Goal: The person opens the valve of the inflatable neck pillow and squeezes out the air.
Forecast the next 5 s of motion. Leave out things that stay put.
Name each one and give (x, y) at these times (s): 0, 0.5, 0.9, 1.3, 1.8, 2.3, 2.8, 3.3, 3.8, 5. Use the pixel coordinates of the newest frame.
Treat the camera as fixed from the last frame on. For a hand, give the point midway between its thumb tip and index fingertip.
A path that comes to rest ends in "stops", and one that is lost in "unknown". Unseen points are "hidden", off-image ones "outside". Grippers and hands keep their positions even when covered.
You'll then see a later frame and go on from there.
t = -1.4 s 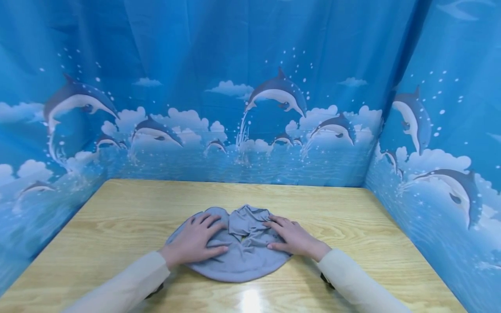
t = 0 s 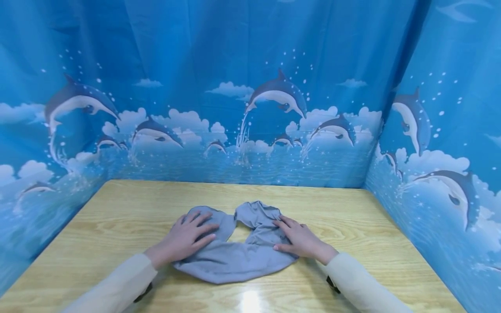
left hand: (216, 232) (216, 242) (211, 237) (208, 232) (206, 239) (202, 250) (197, 248) (192, 251) (193, 249) (207, 241)
right hand: (272, 233) (272, 236) (273, 235) (273, 234) (271, 237) (274, 248) (273, 246) (273, 249) (273, 249) (274, 216)

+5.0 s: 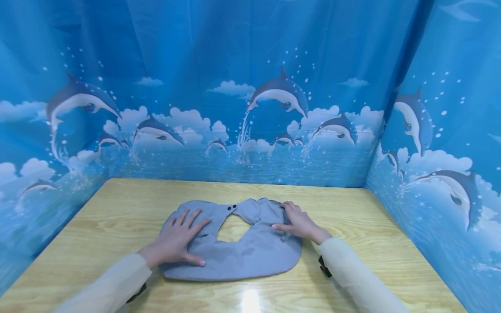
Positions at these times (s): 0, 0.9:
left hand: (208, 240) (198, 242)

